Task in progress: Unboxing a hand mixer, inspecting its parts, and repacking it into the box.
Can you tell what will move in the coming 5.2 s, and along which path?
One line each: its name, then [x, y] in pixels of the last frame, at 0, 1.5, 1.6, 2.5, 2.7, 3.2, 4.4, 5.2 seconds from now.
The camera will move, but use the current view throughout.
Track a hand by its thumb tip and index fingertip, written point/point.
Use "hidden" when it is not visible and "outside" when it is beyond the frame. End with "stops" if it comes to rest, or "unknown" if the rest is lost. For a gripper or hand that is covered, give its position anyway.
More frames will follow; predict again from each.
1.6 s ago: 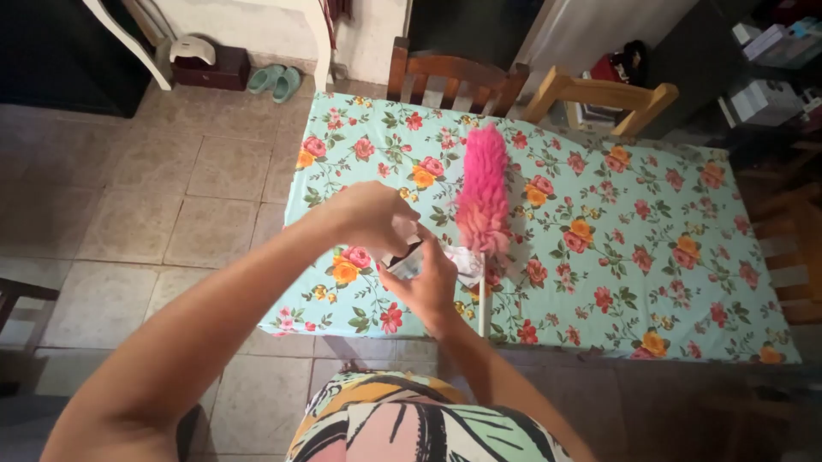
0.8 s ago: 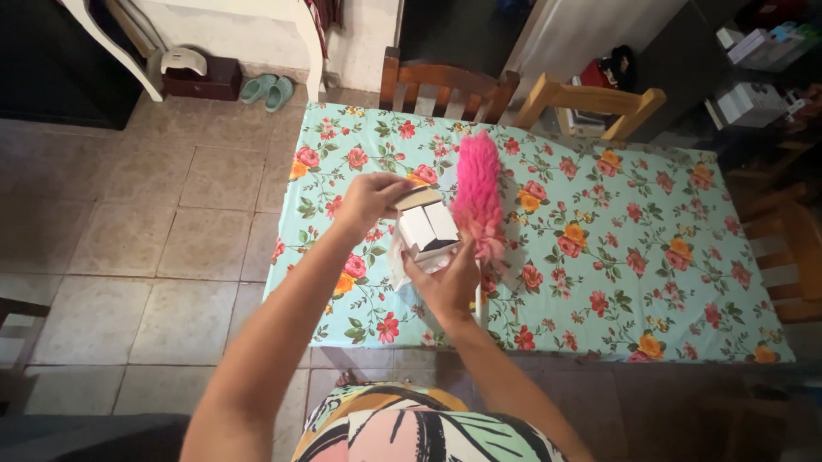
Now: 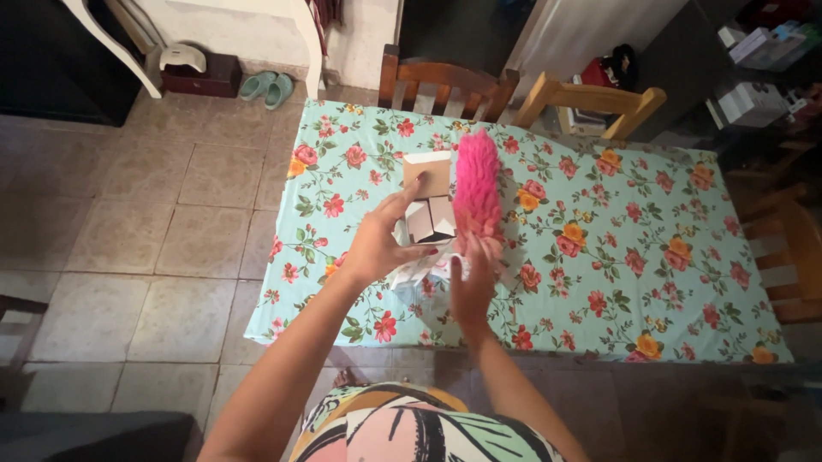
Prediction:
tall white cardboard box: [425, 241] [421, 228] [422, 226] [421, 226] [423, 226] [433, 232] [485, 225] [502, 235]
pink feather duster: [478, 212] [523, 212] [524, 211] [550, 198] stops
white and pink cloth: [443, 266] [443, 266] [443, 266] [449, 262] [467, 258] [496, 260] [503, 275] [503, 275]
left hand: [434, 252]/[420, 180] [423, 245]/[405, 169] [424, 244]/[407, 167] [423, 246]/[406, 168] [425, 245]/[409, 168] [436, 248]/[422, 172] [504, 216]/[489, 148] [484, 209]/[502, 170]
right hand: [449, 255]/[466, 233] [518, 304]/[522, 275] [520, 308]/[523, 278] [450, 283]/[439, 269] [475, 279]/[469, 267] [486, 285]/[495, 270] [513, 212]/[519, 190] [501, 217]/[527, 176]

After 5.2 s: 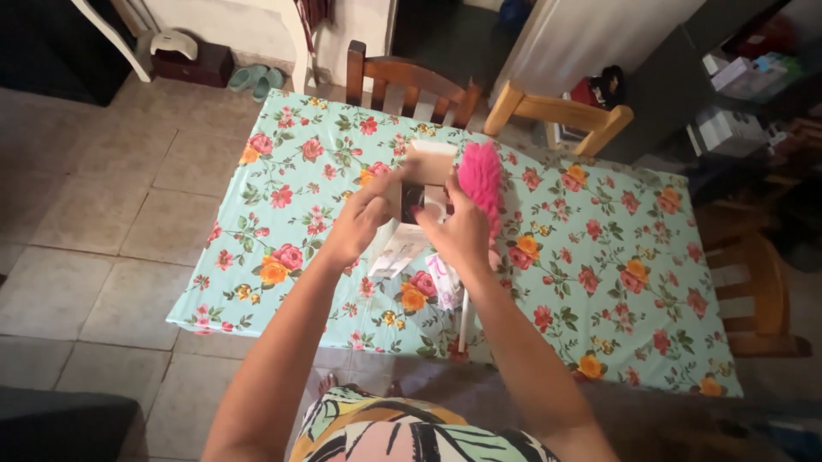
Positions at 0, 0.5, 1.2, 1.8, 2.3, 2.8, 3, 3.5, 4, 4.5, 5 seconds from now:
tall white cardboard box: [411, 231] [405, 231] [401, 233] [401, 235] [404, 239] [404, 239] [405, 239] [404, 238] [402, 241] [393, 244] [394, 247]
left hand: [386, 201]/[409, 163] [367, 213]/[391, 172] [396, 230]/[377, 170] [401, 241]/[385, 175] [403, 249]/[391, 185] [402, 250]/[392, 187] [403, 247]/[393, 184] [403, 245]/[392, 181] [399, 246]/[391, 182] [417, 238]/[400, 162] [426, 222]/[407, 180]
right hand: [413, 213]/[447, 174] [448, 204]/[453, 209] [439, 206]/[441, 190] [429, 199]/[431, 197] [433, 201]/[435, 201] [440, 193]/[438, 195] [446, 176]/[445, 181] [459, 145]/[456, 150] [482, 82]/[473, 84] [474, 60]/[464, 65] [455, 66]/[446, 68]

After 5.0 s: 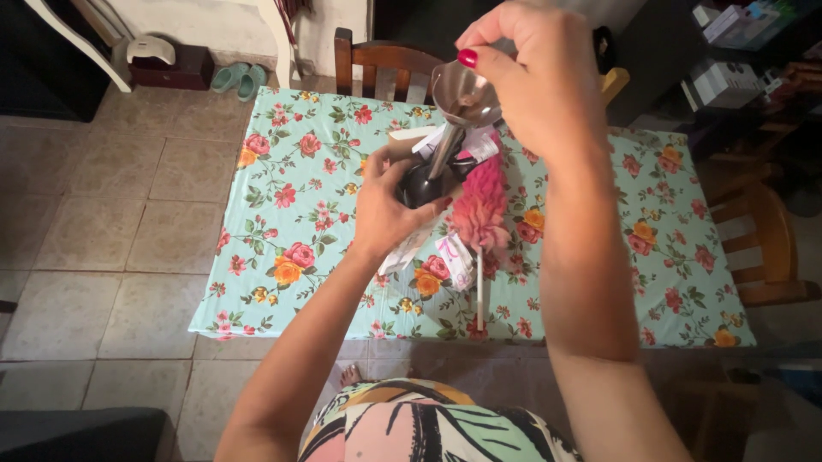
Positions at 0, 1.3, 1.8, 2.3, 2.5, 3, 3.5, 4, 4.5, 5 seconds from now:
tall white cardboard box: [414, 234] [409, 234] [402, 247] [392, 256] [388, 256] [382, 253] [383, 254] [389, 253] stops
black and steel hand blender: [426, 180] [418, 188] [414, 189] [396, 188] [391, 187] [379, 185] [381, 185] [397, 183] [401, 183] [407, 181]
white instruction leaflet with black header: [462, 142] [484, 130] [497, 121] [492, 138] [460, 184] [428, 246] [429, 260] stops
left hand: [444, 205]/[419, 165] [440, 208]/[419, 175] [433, 212]/[413, 183] [414, 210]/[393, 183] [411, 209]/[389, 182] [398, 206]/[379, 181] [401, 205]/[382, 181] [412, 207]/[391, 176] [415, 204]/[399, 181] [425, 210]/[405, 172]
right hand: [471, 44]/[461, 46] [504, 133]/[497, 138] [527, 109]/[516, 123] [517, 120]/[507, 136] [472, 173]/[471, 184] [443, 232]/[440, 240] [434, 234]/[439, 225] [401, 192]/[428, 154] [379, 192]/[426, 152] [392, 175]/[419, 148]

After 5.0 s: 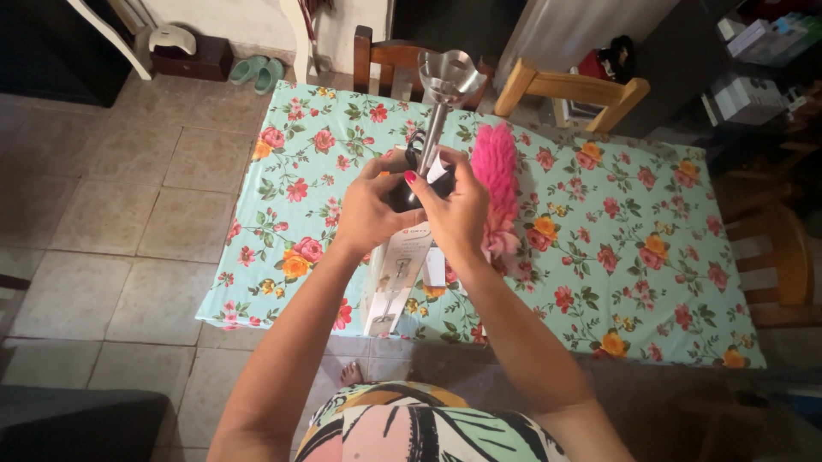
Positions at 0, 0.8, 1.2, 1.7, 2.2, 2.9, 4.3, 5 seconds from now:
tall white cardboard box: [399, 257] [399, 255] [388, 255] [371, 260] [352, 244] [345, 245] [344, 256] [350, 252]
black and steel hand blender: [417, 184] [457, 149] [496, 112] [529, 97] [486, 138] [428, 217] [415, 239] [414, 238]
left hand: [434, 213]/[416, 174] [421, 236]/[407, 162] [414, 235]/[404, 155] [390, 236]/[391, 178] [364, 217]/[360, 168] [355, 221]/[343, 161] [355, 240]/[343, 185] [362, 233]/[350, 182]
right hand: [403, 176]/[432, 151] [463, 116]/[487, 93] [532, 69]/[566, 38] [572, 56]/[605, 35] [506, 108]/[527, 102] [427, 206]/[450, 187] [410, 232]/[423, 218] [406, 237]/[417, 226]

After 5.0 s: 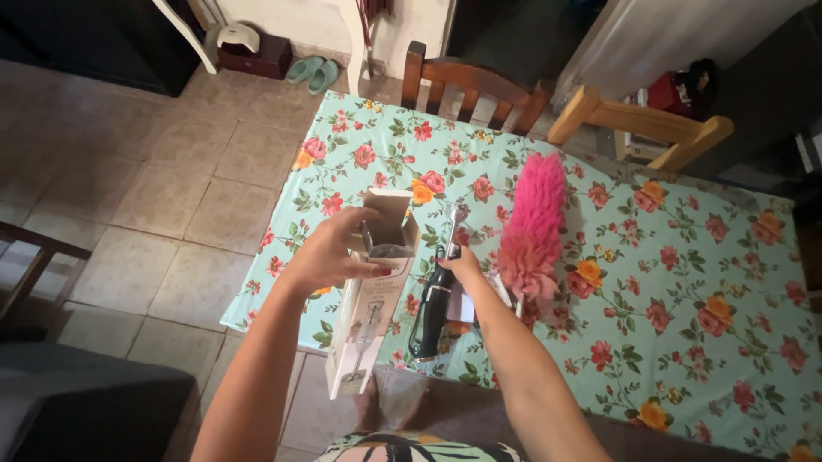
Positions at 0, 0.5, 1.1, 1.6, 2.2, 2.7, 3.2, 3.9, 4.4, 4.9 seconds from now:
tall white cardboard box: [370, 293] [380, 292] [389, 293] [399, 296] [401, 304] [389, 310] [401, 287] [422, 251] [420, 252] [394, 251]
black and steel hand blender: [441, 282] [443, 289] [437, 320] stops
clear plastic bag: [388, 249] [388, 249] [388, 249] [388, 249] [440, 276] [483, 250] [555, 226] [502, 237] [488, 249] [471, 266]
left hand: [385, 274]/[379, 218] [394, 273]/[393, 214] [404, 276]/[402, 214] [418, 279]/[416, 212] [427, 295]/[433, 202] [417, 301]/[428, 212] [409, 287]/[406, 198] [428, 283]/[423, 244] [419, 275]/[409, 223] [398, 238]/[347, 140]
right hand: [436, 263]/[449, 252] [449, 268]/[465, 248] [474, 268]/[474, 252] [463, 228]/[464, 218] [477, 212]/[479, 222] [583, 156]/[575, 158] [654, 155]/[649, 159] [553, 200]/[552, 199] [534, 211]/[535, 213] [520, 222]/[521, 225]

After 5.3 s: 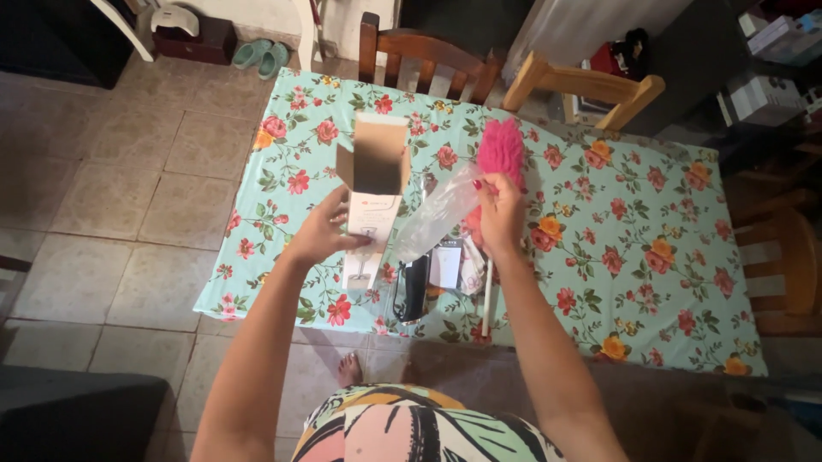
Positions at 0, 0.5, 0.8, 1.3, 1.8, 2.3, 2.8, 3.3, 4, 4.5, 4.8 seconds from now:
tall white cardboard box: [372, 209] [333, 162] [333, 157] stops
black and steel hand blender: [417, 266] [417, 266] [417, 266] [417, 266] [417, 266] [417, 266] [417, 266] [415, 237] [417, 233] [413, 217] [412, 204]
clear plastic bag: [439, 212] [429, 229] [428, 227] [424, 227] [404, 234] [392, 241] [397, 243] [381, 267] [370, 267] [381, 255] [385, 261]
left hand: [371, 245]/[360, 188] [343, 190]/[314, 152] [341, 197]/[294, 134] [337, 201]/[285, 137] [397, 208]/[392, 207] [364, 225]/[377, 229] [372, 246]/[385, 229] [361, 274]/[376, 253] [355, 276]/[367, 252] [370, 258]/[377, 238] [381, 247]/[385, 232]
right hand: [476, 184]/[476, 186] [460, 196]/[462, 200] [459, 195]/[461, 199] [453, 197]/[455, 197] [407, 217]/[409, 218] [390, 258]/[400, 258] [433, 241]/[431, 231] [400, 255]/[439, 239] [403, 245]/[427, 235] [411, 243]/[423, 234] [414, 242]/[424, 232]

